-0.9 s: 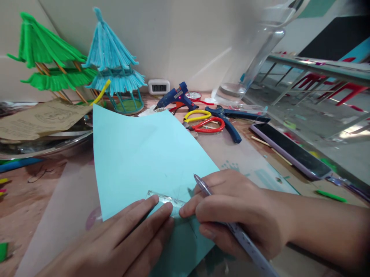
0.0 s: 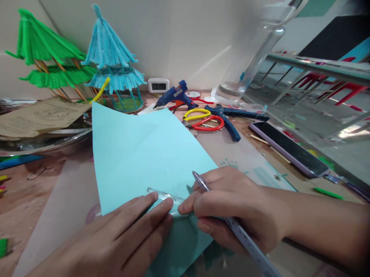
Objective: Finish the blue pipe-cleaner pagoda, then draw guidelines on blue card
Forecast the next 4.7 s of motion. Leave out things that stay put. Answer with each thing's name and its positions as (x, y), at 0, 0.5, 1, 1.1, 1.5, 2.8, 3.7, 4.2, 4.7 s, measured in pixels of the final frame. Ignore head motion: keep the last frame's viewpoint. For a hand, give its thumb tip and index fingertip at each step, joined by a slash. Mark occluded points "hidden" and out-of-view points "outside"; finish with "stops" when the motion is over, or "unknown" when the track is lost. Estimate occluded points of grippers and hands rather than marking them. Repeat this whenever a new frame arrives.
purple patterned pen: (235, 226) (234, 226) (235, 226) (235, 226) (235, 226) (235, 226) (236, 225) (226, 212) (234, 214)
right hand: (199, 225)/(199, 227) (200, 224)/(198, 226) (199, 223)/(197, 225) (199, 222)/(197, 224) (198, 223)/(196, 225) (197, 222)/(199, 226) (196, 219)/(189, 221) (197, 224)/(190, 222) (193, 224)/(187, 216)

